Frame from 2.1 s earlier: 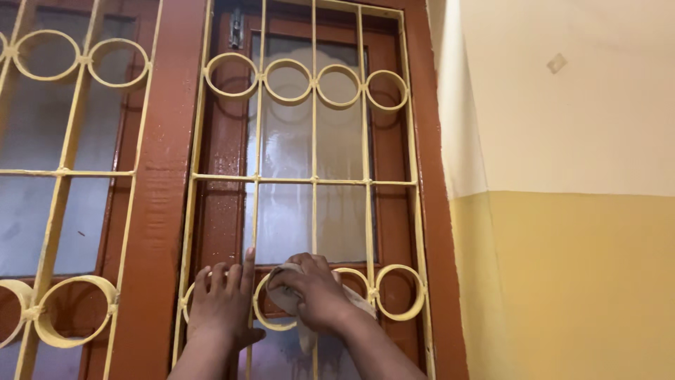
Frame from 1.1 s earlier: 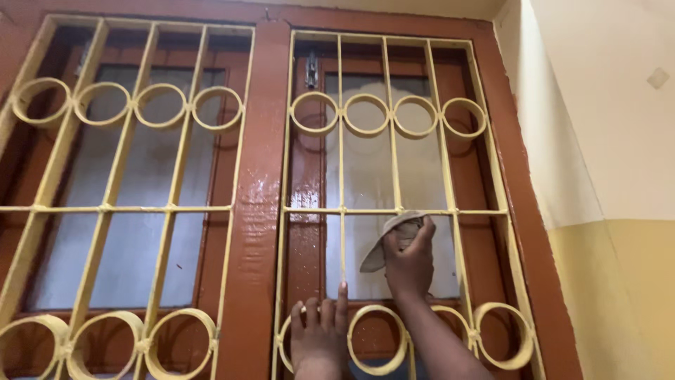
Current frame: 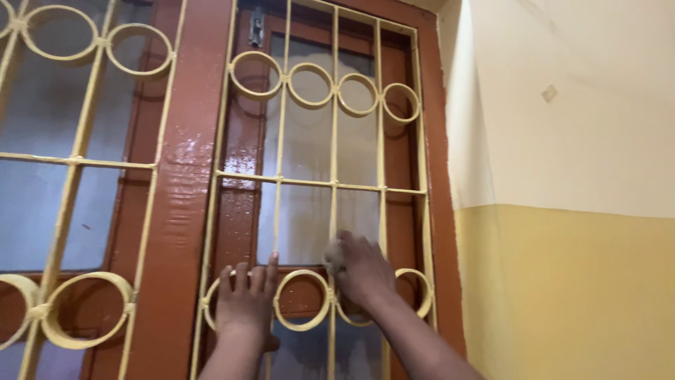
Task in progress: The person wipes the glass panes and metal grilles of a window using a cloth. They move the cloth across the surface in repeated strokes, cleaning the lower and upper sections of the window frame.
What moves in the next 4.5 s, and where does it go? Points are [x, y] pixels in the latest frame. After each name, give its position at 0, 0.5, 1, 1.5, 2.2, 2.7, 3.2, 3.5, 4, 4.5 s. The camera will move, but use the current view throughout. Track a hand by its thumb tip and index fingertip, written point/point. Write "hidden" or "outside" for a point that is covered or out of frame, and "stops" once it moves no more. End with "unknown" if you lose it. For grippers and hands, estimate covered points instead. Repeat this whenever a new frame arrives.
beige cleaning cloth: [334, 256] [342, 267] [337, 268] [375, 251] [370, 264] [379, 290] [381, 327] [383, 376] outside [323, 346]
left hand: [274, 352]/[272, 254] [276, 352]/[273, 255] [278, 352]/[271, 255] [277, 350]/[269, 255] [278, 347]/[270, 255] [284, 357]/[270, 262] outside/[265, 312] outside/[252, 365] outside/[253, 374] outside
right hand: [336, 273]/[335, 244] [355, 281]/[349, 243] [351, 285]/[347, 244] [375, 275]/[388, 235] [381, 276]/[381, 242] [390, 300]/[390, 260] [361, 352]/[388, 309] outside/[384, 368] outside/[384, 374] [309, 358]/[346, 333]

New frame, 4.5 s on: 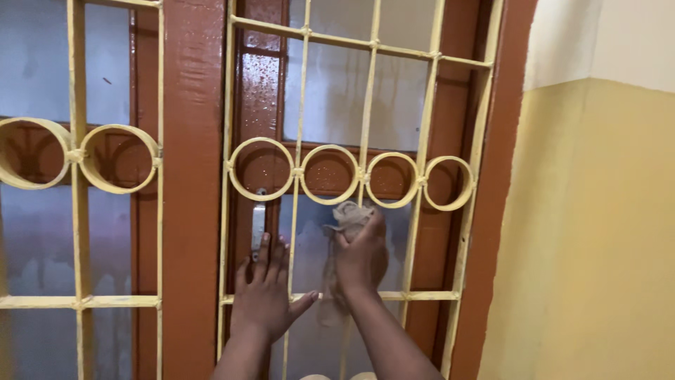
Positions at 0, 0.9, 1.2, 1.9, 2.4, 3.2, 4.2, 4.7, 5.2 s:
beige cleaning cloth: [349, 224] [351, 284] [326, 247] [294, 272] [298, 283] [293, 290] [228, 209] [222, 288] [147, 140]
left hand: [310, 300]/[282, 247] [238, 295]/[258, 232] [234, 311]/[258, 233] [241, 315]/[258, 235] [242, 316]/[260, 240] [212, 301]/[156, 231] [213, 320]/[168, 244] [204, 332]/[172, 244] [43, 216]/[49, 122]
right hand: [334, 232]/[374, 214] [342, 299]/[367, 267] [305, 260]/[351, 233] [279, 286]/[311, 261] [281, 297]/[310, 267] [288, 290]/[305, 267] [229, 196]/[269, 186] [218, 292]/[235, 264] [154, 147]/[151, 91]

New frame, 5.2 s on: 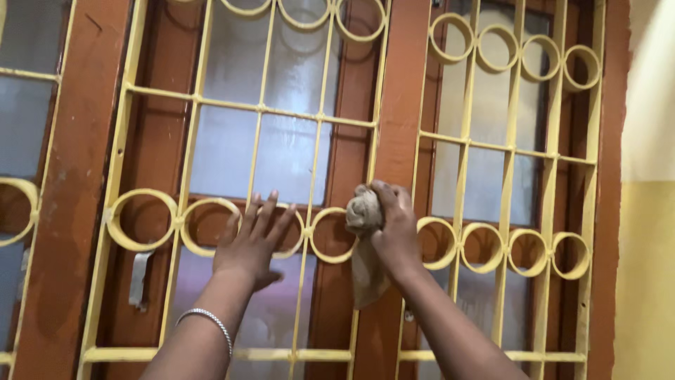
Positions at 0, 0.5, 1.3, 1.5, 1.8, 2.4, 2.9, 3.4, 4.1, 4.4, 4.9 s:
beige cleaning cloth: [365, 220] [352, 241] [330, 318] [329, 270] [304, 240] [286, 330] [279, 374] [285, 336] [232, 237] [221, 316] [198, 337]
left hand: [281, 279]/[293, 205] [263, 277]/[292, 206] [255, 293]/[291, 205] [261, 297]/[293, 206] [265, 297]/[292, 206] [282, 280]/[291, 203] [282, 272]/[289, 203] [221, 236]/[238, 185] [140, 273]/[156, 221] [146, 287]/[156, 235] [139, 283]/[154, 233]
right hand: [367, 225]/[374, 185] [342, 255]/[349, 225] [330, 325]/[333, 297] [330, 257]/[347, 238] [303, 254]/[306, 221] [285, 373]/[276, 340] outside/[278, 366] [283, 356]/[281, 325] [228, 261]/[222, 225] [212, 343]/[197, 320] [188, 353]/[204, 310]

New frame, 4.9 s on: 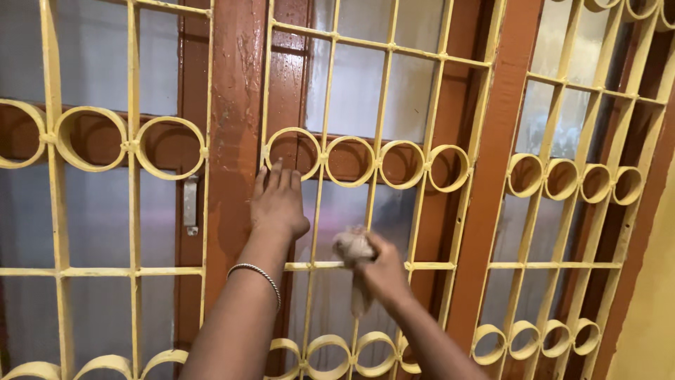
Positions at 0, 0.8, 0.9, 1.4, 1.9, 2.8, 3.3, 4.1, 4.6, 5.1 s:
beige cleaning cloth: [354, 253] [314, 217] [311, 244] [320, 254] [252, 103] [230, 115] [234, 145] [234, 156] [230, 218] [222, 197]
left hand: [294, 213]/[293, 170] [301, 219]/[295, 171] [300, 220]/[294, 170] [281, 213]/[285, 148] [209, 202]/[197, 117] [176, 185]/[198, 124] [176, 184]/[198, 124] [176, 184]/[198, 121] [189, 272]/[198, 233] [191, 273]/[200, 265]
right hand: [352, 265]/[352, 234] [316, 243]/[313, 205] [313, 263]/[309, 224] [327, 263]/[314, 237] [257, 134]/[235, 83] [235, 153]/[215, 131] [225, 181]/[214, 126] [228, 192]/[217, 144] [229, 258]/[213, 215] [240, 224]/[230, 205]

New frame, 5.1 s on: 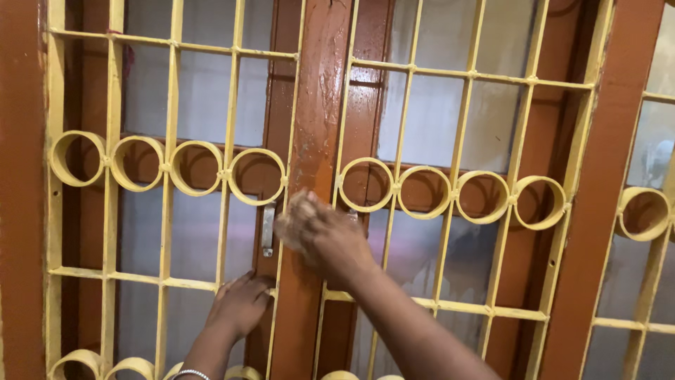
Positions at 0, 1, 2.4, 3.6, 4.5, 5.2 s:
beige cleaning cloth: [296, 222] [304, 277] [221, 247] [177, 246] [216, 172] [211, 242]
left hand: [265, 292]/[272, 284] [268, 312]/[272, 282] [172, 236]/[155, 166] [164, 238]/[163, 181] [163, 255]/[156, 179] [99, 218]/[125, 157]
right hand: [312, 248]/[303, 230] [279, 304]/[263, 273] [210, 282]/[207, 248] [160, 277]/[150, 249] [205, 206]/[206, 159] [191, 272]/[196, 250]

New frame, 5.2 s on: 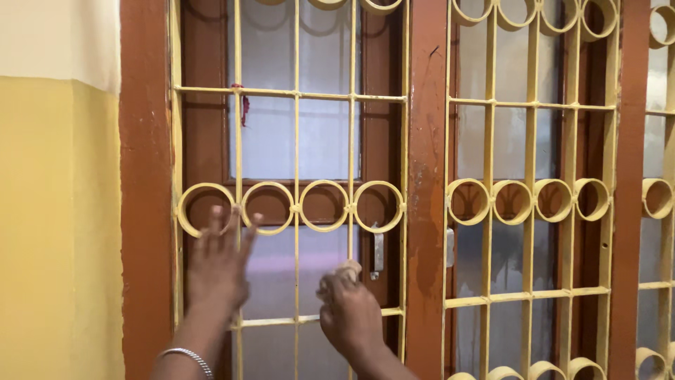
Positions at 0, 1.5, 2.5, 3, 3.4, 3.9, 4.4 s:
beige cleaning cloth: [343, 274] [273, 205] [317, 229] [350, 156] [342, 131] [308, 96] [332, 93]
left hand: [227, 269]/[259, 205] [225, 307]/[206, 228] [216, 279]/[220, 206] [265, 242]/[260, 164] [264, 186]/[250, 111] [268, 146]/[223, 65] [274, 151]/[221, 66]
right hand: [333, 306]/[327, 284] [290, 237]/[266, 213] [330, 256]/[310, 242] [340, 189]/[336, 157] [347, 171]/[331, 140] [324, 119]/[319, 113] [319, 109]/[311, 96]

